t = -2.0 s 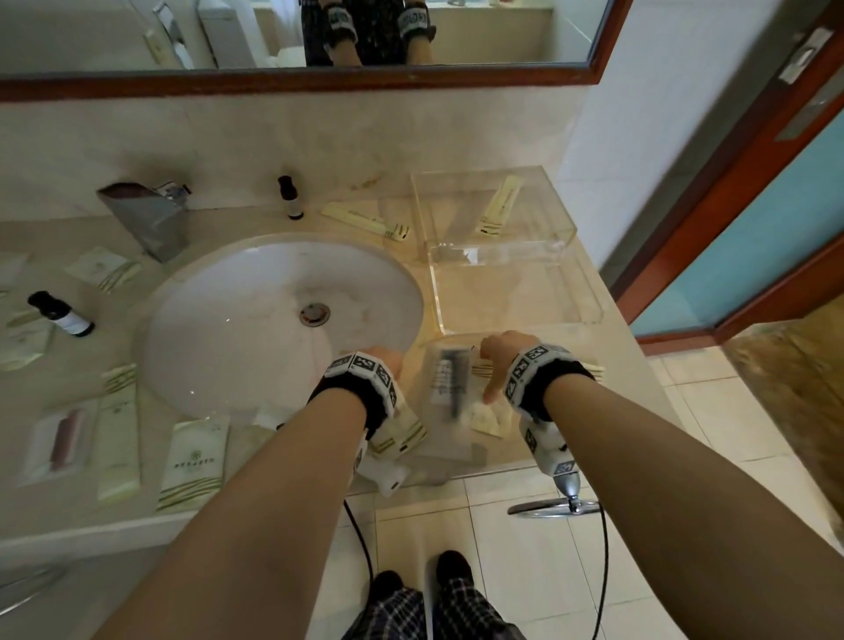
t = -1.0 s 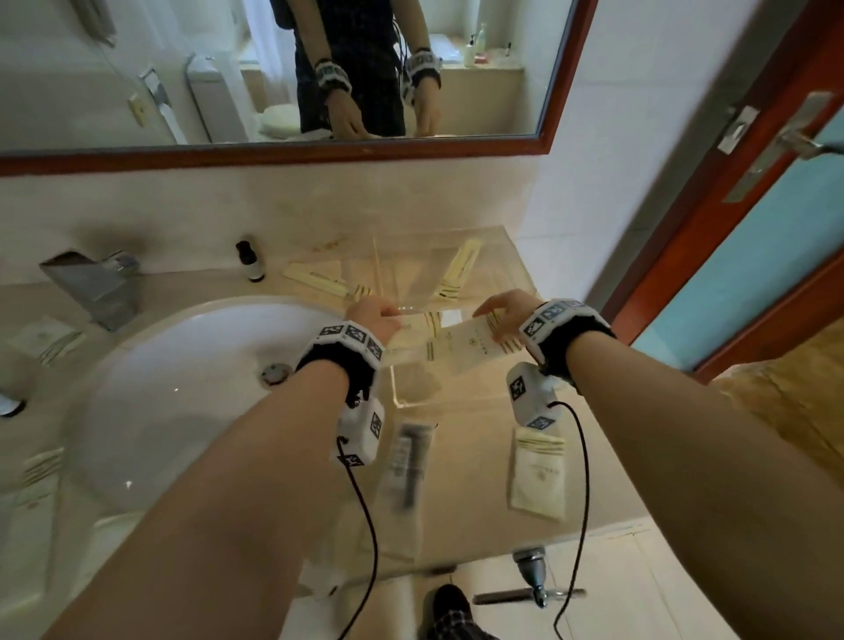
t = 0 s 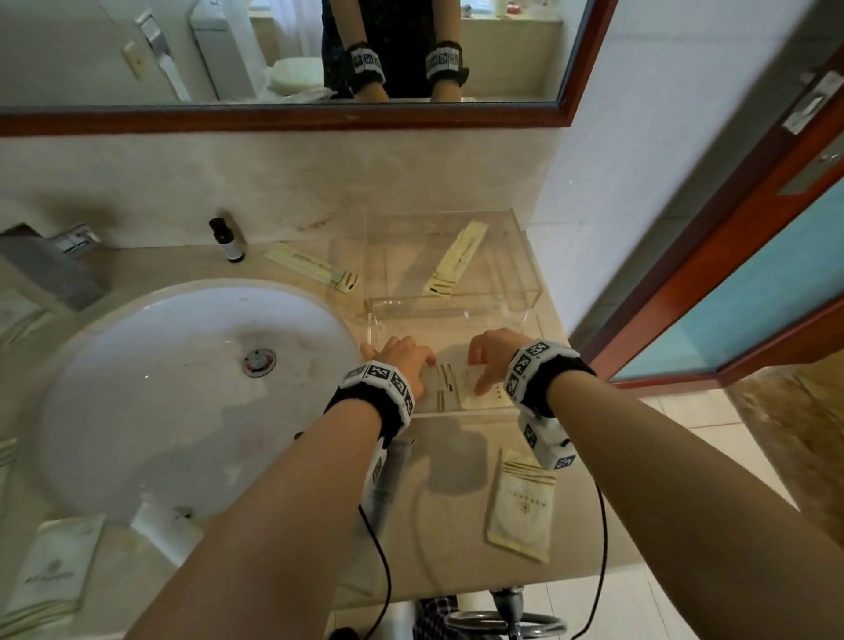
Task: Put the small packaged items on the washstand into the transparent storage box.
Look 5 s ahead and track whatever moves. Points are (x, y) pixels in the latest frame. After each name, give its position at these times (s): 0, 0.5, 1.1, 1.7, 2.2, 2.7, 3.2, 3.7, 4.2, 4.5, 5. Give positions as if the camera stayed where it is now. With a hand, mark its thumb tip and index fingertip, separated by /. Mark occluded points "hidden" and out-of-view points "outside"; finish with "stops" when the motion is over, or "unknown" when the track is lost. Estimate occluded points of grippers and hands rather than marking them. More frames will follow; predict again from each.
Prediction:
cream striped sachet: (483, 387) (494, 389) (487, 383) (501, 389) (501, 389) (501, 389) (501, 389) hidden hidden hidden hidden
clear packet with dark razor: (382, 501) (382, 501) (382, 501) (382, 501) (398, 480) (404, 402) (422, 329) (448, 331) (451, 329) (447, 333) (443, 335)
cream sachet with logo: (522, 505) (522, 505) (522, 505) (522, 505) (514, 531) (479, 419) (493, 343) (497, 384) stops
left hand: (418, 386)/(431, 362) (415, 389)/(425, 363) (420, 391)/(426, 359) (391, 488)/(381, 464) (381, 512)/(384, 501) (395, 426)/(386, 394) (403, 339)/(404, 315) (423, 321)/(432, 315) (425, 313)/(431, 313) (425, 331)/(428, 316) (419, 329)/(419, 329)
right hand: (485, 399)/(468, 365) (504, 406)/(488, 370) (488, 379)/(485, 355) (528, 470)/(499, 450) (536, 499)/(515, 470) (485, 401)/(492, 395) (508, 326)/(498, 319) (495, 362)/(499, 360) (494, 381)/(488, 365) (487, 378)/(482, 364) (498, 384)/(499, 361)

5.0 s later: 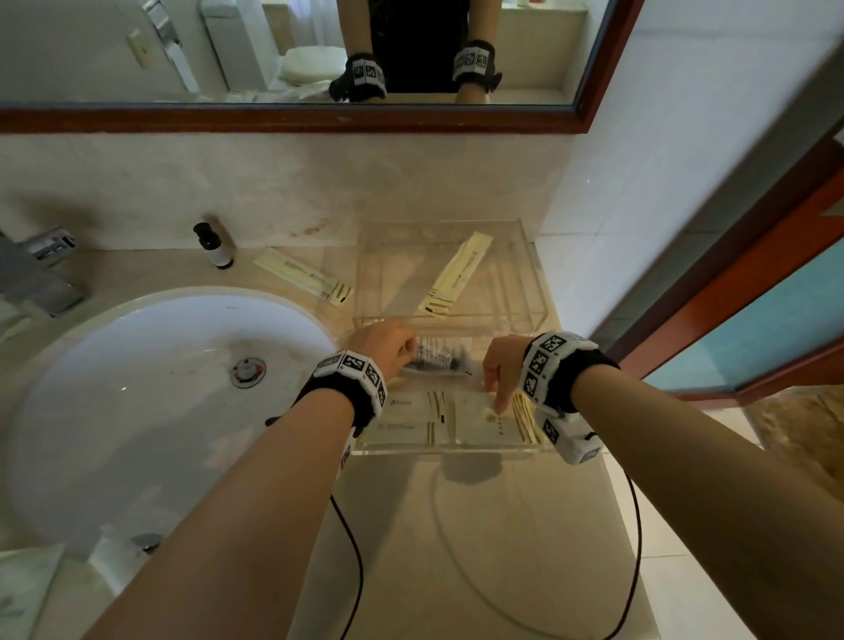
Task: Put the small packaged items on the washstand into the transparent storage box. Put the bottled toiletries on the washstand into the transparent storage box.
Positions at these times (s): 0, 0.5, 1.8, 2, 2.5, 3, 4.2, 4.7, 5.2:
cream sachet with logo: (493, 417) (474, 421) stops
slim cream packet: (303, 276) (303, 276) (326, 285) (322, 272) (339, 239) (435, 314) (408, 358) stops
slim cream packet: (455, 274) (455, 274) (446, 244) (432, 245) (432, 310) (424, 341) hidden hidden hidden
left hand: (412, 352)/(412, 352) (405, 350)/(403, 347) (322, 297)/(319, 288) (315, 272)/(311, 273) (331, 245)/(323, 252) (433, 325)/(416, 323) (362, 343)/(366, 339) (123, 448)/(125, 439) outside
right hand: (495, 415)/(498, 388) (453, 283)/(467, 295) (442, 266)/(453, 236) (442, 271)/(444, 251) (453, 311)/(448, 310) (436, 342)/(443, 347) (441, 306)/(441, 316) (215, 377)/(227, 388) (97, 634)/(168, 573)

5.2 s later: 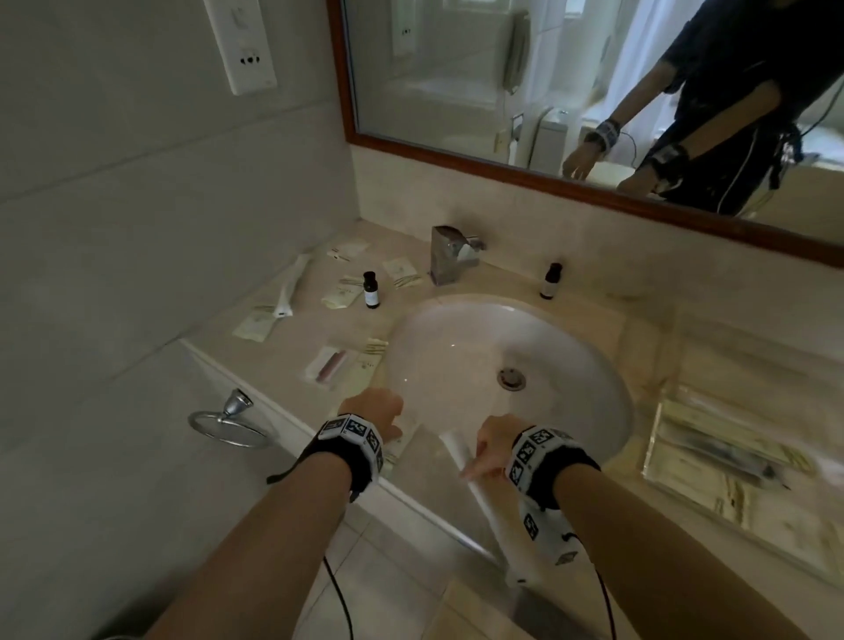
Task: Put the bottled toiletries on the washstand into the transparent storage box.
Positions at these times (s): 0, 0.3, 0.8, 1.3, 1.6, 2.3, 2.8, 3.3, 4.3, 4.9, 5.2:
long white wrapped packet: (485, 501) (481, 494) (529, 389) (721, 378) (741, 410) (726, 413) (735, 417) stops
cream sachet with logo: (400, 438) (401, 430) (461, 369) (667, 396) (716, 460) (711, 489) (711, 490) hidden hidden hidden hidden
clear packet with pink item: (327, 366) (327, 366) (327, 366) (327, 366) (327, 366) (327, 366) (327, 366) (327, 366) (327, 366) (369, 312) (494, 344)
long flat cream packet: (359, 373) (359, 373) (359, 373) (359, 373) (359, 373) (359, 373) (359, 373) (359, 373) (359, 373) (403, 313) (537, 328)
left hand: (395, 429)/(392, 409) (394, 445)/(387, 406) (462, 363)/(444, 365) (642, 377)/(676, 361) (696, 433)/(734, 431) (730, 480)/(710, 465) (704, 487)/(695, 470) (491, 365)/(526, 361) (329, 380)/(341, 346) (377, 297)/(362, 300) (505, 322)/(490, 317)
right hand: (456, 479)/(487, 474) (459, 484)/(481, 474) (536, 420)/(551, 430) (754, 397)/(753, 409) (772, 419)/(777, 431) (750, 410)/(751, 417) (739, 394)/(736, 408) (547, 321)/(547, 326) (366, 365)/(388, 338) (411, 302)/(424, 305) (553, 289)/(561, 307)

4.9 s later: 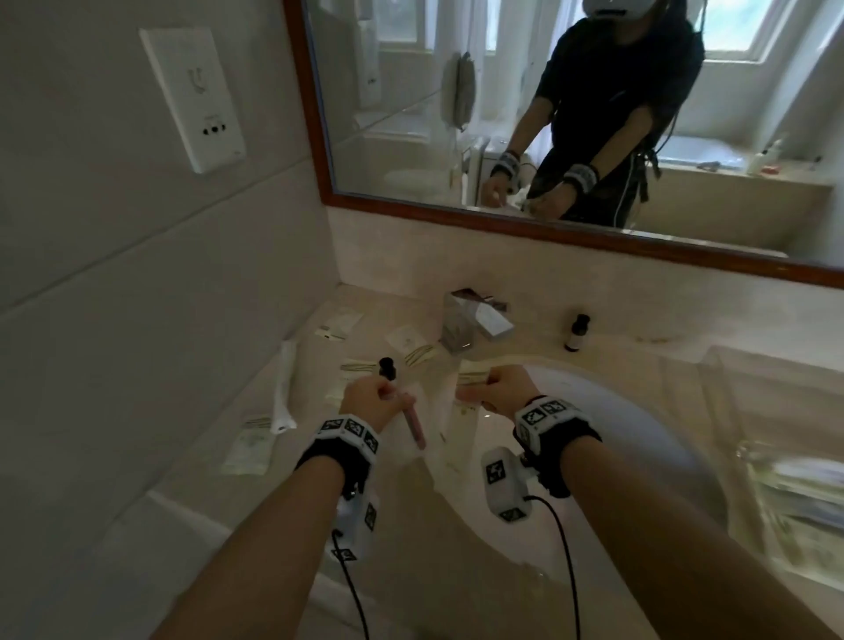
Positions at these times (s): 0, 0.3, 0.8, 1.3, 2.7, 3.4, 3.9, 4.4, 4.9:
clear packet with pink item: (411, 420) (582, 443) outside outside hidden hidden hidden hidden hidden
long flat cream packet: (462, 420) (632, 420) outside outside (840, 494) stops
small cream striped sachet: (348, 380) (348, 380) (348, 380) (348, 380) (348, 380) (348, 380) (360, 366) (366, 279) (653, 308)
small cream striped sachet: (410, 346) (410, 346) (410, 346) (410, 346) (410, 346) (410, 346) (404, 348) (409, 286) (701, 305)
left hand: (412, 395)/(397, 404) (581, 410)/(563, 406) outside/(841, 493) (814, 519)/(799, 514) (532, 438)/(544, 425) (362, 377)/(345, 361) (367, 376)/(345, 354) (359, 281)/(350, 282) (633, 298)/(619, 306)
right hand: (458, 397)/(477, 400) (634, 366)/(641, 383) outside (841, 467)/(836, 467) (588, 388)/(591, 396) (416, 342)/(419, 339) (401, 353)/(419, 340) (417, 285)/(426, 291) (730, 303)/(711, 297)

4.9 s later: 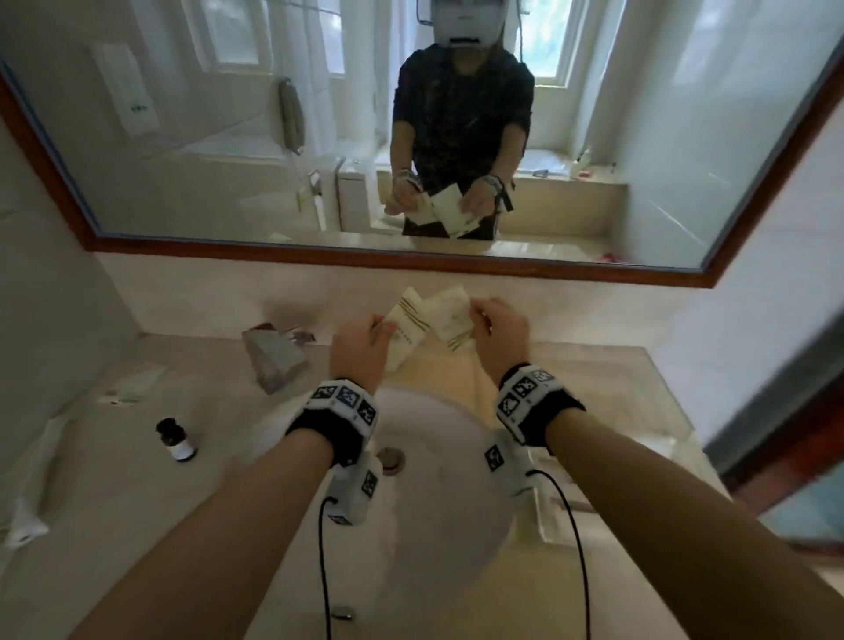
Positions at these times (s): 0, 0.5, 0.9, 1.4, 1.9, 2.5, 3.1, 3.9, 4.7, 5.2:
small cream striped sachet: (404, 327) (601, 468) (613, 521) (600, 519) stops
small cream striped sachet: (450, 317) (667, 465) (671, 524) (677, 523) (677, 523) (677, 523) (677, 523) (677, 523) (677, 523) hidden
small dark bottle with white label: (175, 439) (175, 439) (175, 439) (175, 439) (175, 439) (187, 432) (199, 425) (320, 419) (437, 387) (624, 407)
small dark bottle with white label: (400, 347) (400, 347) (400, 347) (400, 347) (400, 347) (400, 347) (398, 349) (394, 352) (464, 380) (658, 418)
left hand: (392, 319)/(389, 326) (580, 434)/(590, 435) (593, 492)/(600, 492) (578, 463)/(585, 465) (408, 411)/(418, 409) (196, 414)/(198, 392) (211, 413)/(198, 416) (333, 423)/(324, 419) (440, 391)/(434, 385) (622, 400)/(617, 394)
right hand: (475, 311)/(465, 306) (685, 440)/(664, 434) (674, 498)/(654, 498) (658, 470)/(646, 470) (494, 394)/(485, 395) (350, 358)/(350, 360) (388, 346)/(403, 325) (393, 355)/(395, 345) (459, 380)/(466, 361) (647, 414)/(661, 400)

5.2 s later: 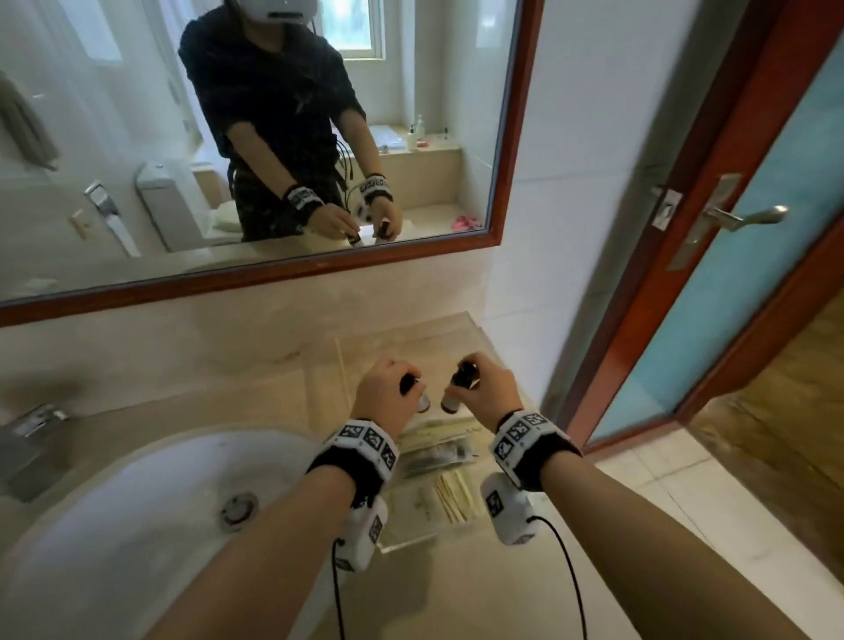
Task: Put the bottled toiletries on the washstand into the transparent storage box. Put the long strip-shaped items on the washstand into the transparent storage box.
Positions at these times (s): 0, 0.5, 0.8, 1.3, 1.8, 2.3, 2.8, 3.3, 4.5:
small dark bottle with white label: (414, 392) (509, 428) (501, 422) (509, 415) (514, 421) (505, 431) hidden hidden hidden
small dark bottle with white label: (459, 387) (519, 408) (510, 403) (506, 397) (504, 405) (504, 405) hidden hidden hidden
left hand: (420, 381)/(417, 376) (508, 421)/(509, 416) (504, 417)/(503, 409) (511, 429)/(502, 415) (502, 427)/(492, 418) (345, 436)/(337, 431) outside outside outside
right hand: (447, 387)/(460, 368) (513, 414)/(517, 406) (506, 407)/(503, 406) (521, 405)/(502, 384) (547, 406)/(520, 381) (344, 378)/(328, 371) outside outside outside

